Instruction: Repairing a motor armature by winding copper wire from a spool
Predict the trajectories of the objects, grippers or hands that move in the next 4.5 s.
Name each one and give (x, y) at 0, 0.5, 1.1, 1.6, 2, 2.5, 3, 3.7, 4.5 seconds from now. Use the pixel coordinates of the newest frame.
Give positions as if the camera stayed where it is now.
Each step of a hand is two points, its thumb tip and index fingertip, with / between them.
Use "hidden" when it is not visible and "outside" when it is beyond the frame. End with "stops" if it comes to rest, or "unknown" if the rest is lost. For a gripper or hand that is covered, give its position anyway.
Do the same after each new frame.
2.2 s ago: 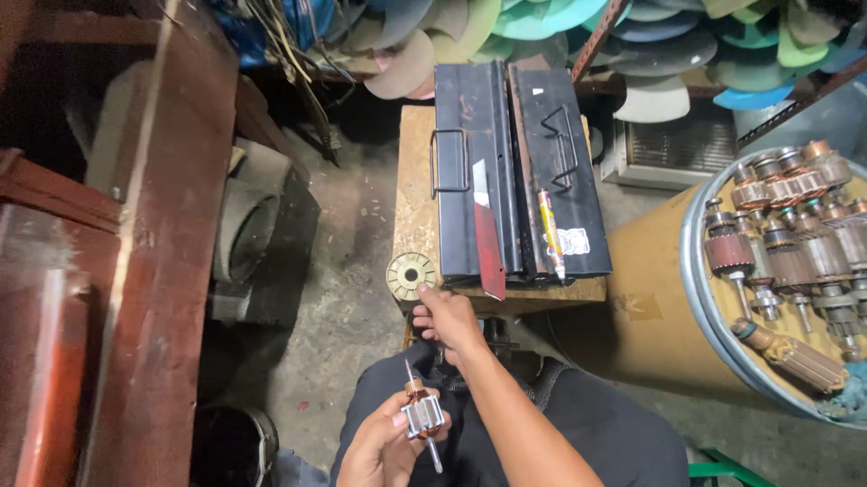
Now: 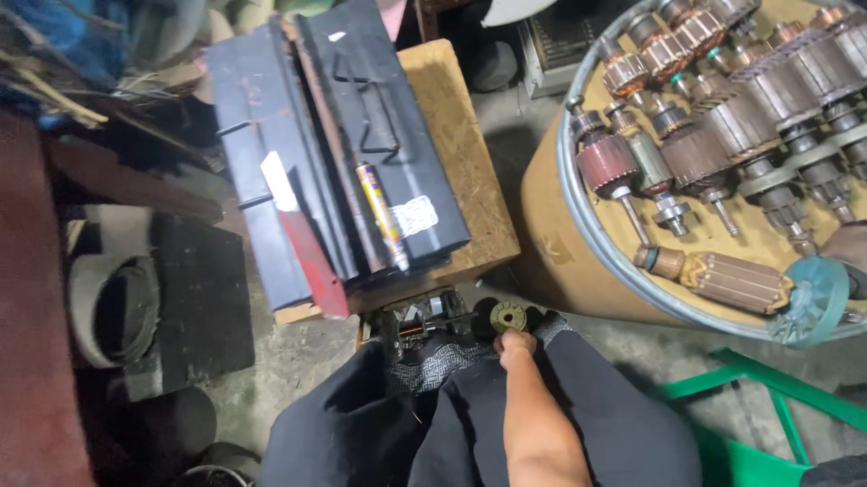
small motor armature with copper windings: hidden hidden (380, 486) outside outside outside outside outside outside
copper wire spool with cream flange: (508, 318) (497, 327) (479, 343) (447, 372) stops
right hand: (509, 329)/(506, 332) (503, 346)/(503, 334) (477, 315)/(479, 320) outside outside outside outside outside outside

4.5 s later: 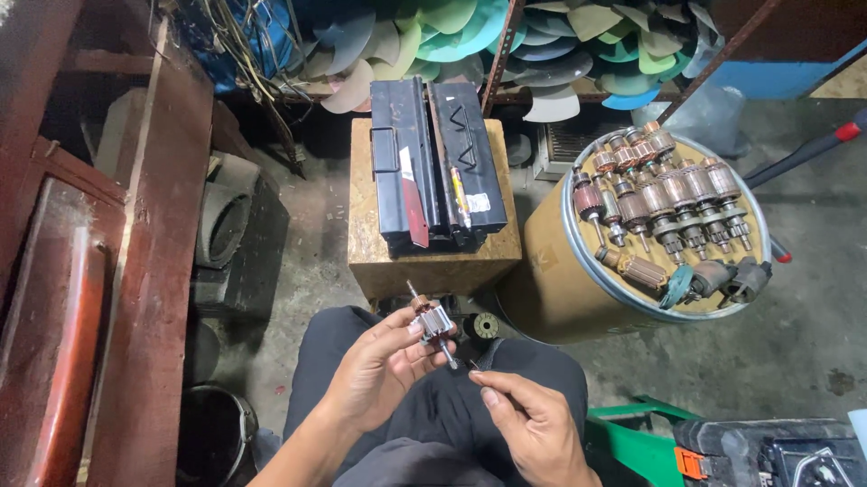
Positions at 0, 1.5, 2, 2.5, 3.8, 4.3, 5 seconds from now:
small motor armature with copper windings: (433, 321) (438, 334) (440, 335) (444, 346) (450, 359) stops
left hand: (414, 327)/(434, 305) (432, 350)/(439, 314) (435, 350)/(440, 316) (447, 364)/(449, 321) (455, 387)/(450, 330) (452, 379)/(454, 332) (454, 379)/(445, 334)
right hand: (489, 399)/(474, 380) (468, 392)/(466, 369) (478, 384)/(470, 369) (488, 371)/(482, 356) (502, 358)/(491, 345) stops

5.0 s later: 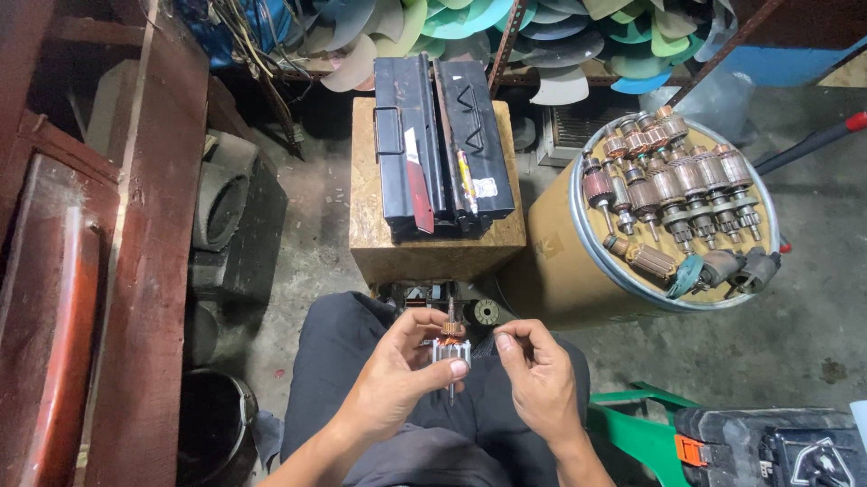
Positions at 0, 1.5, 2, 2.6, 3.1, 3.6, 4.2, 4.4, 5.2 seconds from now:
left hand: (457, 370)/(449, 323) (450, 364)/(456, 320) (430, 330)/(448, 327) (426, 322)/(445, 327) (423, 318)/(457, 334) (423, 314)/(461, 336) (426, 321)/(453, 330) (429, 326)/(449, 328) (436, 332)/(447, 323)
right hand: (502, 344)/(498, 338) (488, 343)/(483, 340) (483, 338)/(474, 330) (461, 368)/(467, 332) (458, 368)/(469, 332) (456, 362)/(468, 333) (458, 364)/(469, 336) (459, 366)/(469, 341) (467, 368)/(476, 350)

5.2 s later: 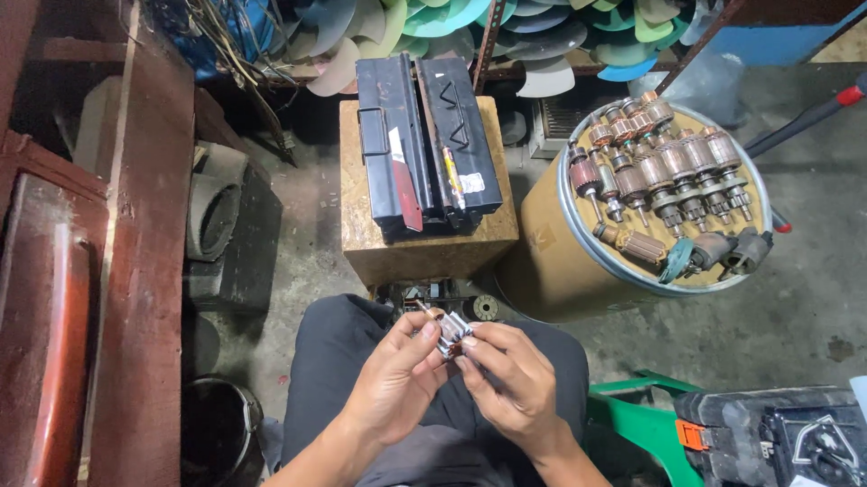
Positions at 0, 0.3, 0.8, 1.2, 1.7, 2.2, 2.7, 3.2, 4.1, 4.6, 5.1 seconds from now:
small motor armature with copper windings: (451, 331) (453, 335) (452, 343) (442, 343) (422, 330) (408, 323) (432, 323) (434, 331) (406, 309) (415, 325) (401, 313)
left hand: (427, 329)/(439, 319) (431, 333)/(439, 321) (433, 343)/(445, 308) (439, 367)/(444, 310) (404, 336)/(424, 291) (411, 334)/(402, 287) (413, 325)/(427, 292) (413, 328)/(439, 296) (386, 313)/(401, 281) (421, 345)/(410, 296) (380, 316)/(399, 278)
right hand: (460, 363)/(467, 344) (461, 365)/(463, 348) (482, 384)/(492, 335) (487, 337)/(472, 330) (553, 324)/(544, 315) (594, 316)/(587, 308) (451, 395)/(468, 346) (474, 353)/(470, 343) (559, 320)/(558, 324) (618, 305)/(616, 307) (644, 288)/(654, 275)

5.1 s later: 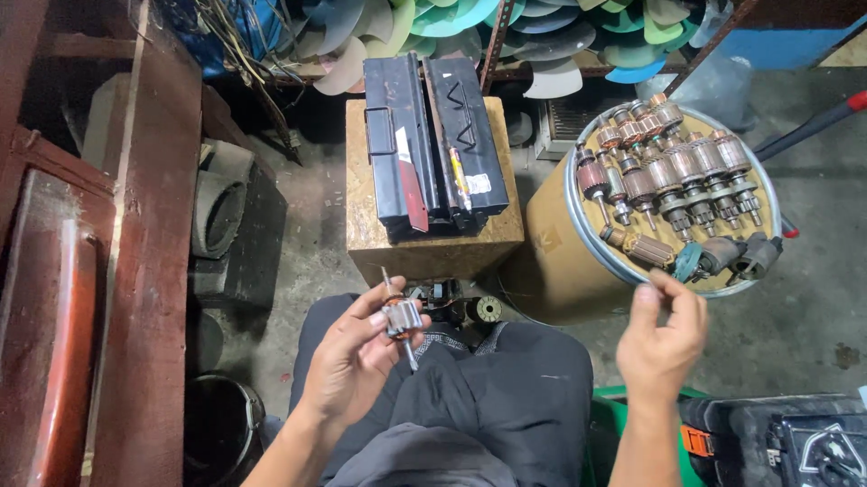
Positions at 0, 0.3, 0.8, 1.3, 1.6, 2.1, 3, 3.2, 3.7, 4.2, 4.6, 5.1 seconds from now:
small motor armature with copper windings: (401, 317) (435, 343) (429, 336) (422, 332) (424, 338) (399, 311) (441, 350) stops
left hand: (380, 320)/(399, 281) (420, 346)/(435, 296) (432, 357)/(424, 305) (403, 334)/(422, 290) (421, 349)/(423, 299) (385, 317)/(388, 279) (443, 373)/(444, 312) (445, 372)/(442, 317) (437, 372)/(445, 319) (437, 361)/(446, 326) stops
right hand: (644, 293)/(655, 279) (488, 366)/(474, 308) (500, 356)/(489, 351) (570, 324)/(560, 319) (587, 320)/(579, 313) (614, 312)/(608, 306) (471, 350)/(458, 325) (481, 340)/(469, 333) (483, 349)/(476, 337) (483, 347)/(475, 341) (483, 342)/(477, 335) (470, 350)/(464, 333)

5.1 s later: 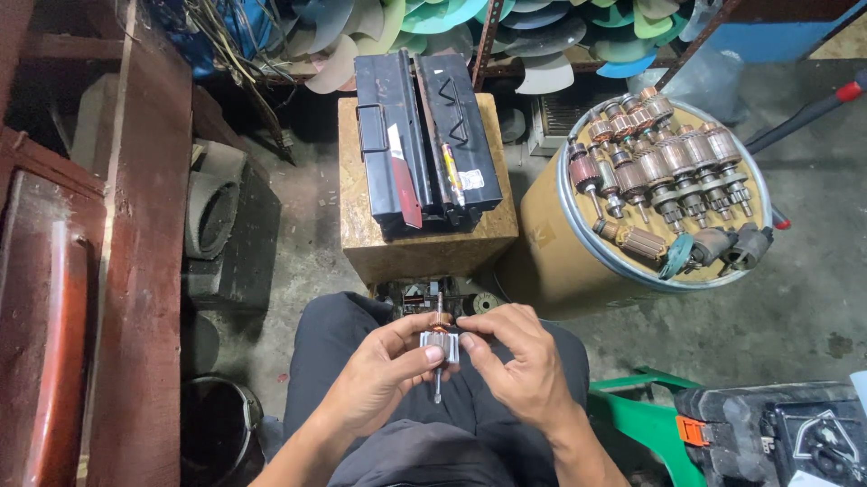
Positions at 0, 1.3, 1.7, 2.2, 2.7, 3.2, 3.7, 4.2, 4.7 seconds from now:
left hand: (434, 351)/(450, 320) (440, 368)/(441, 319) (447, 369)/(443, 318) (442, 367)/(445, 316) (430, 369)/(448, 315) (410, 365)/(442, 315) (407, 361)/(448, 321) (404, 358)/(445, 320) (405, 354)/(443, 316)
right hand: (470, 345)/(463, 328) (468, 356)/(448, 339) (467, 358)/(447, 341) (473, 355)/(455, 339) (479, 354)/(460, 341) (477, 359)/(459, 342) (476, 360)/(458, 344) (475, 363)/(456, 345) (473, 366)/(454, 343)

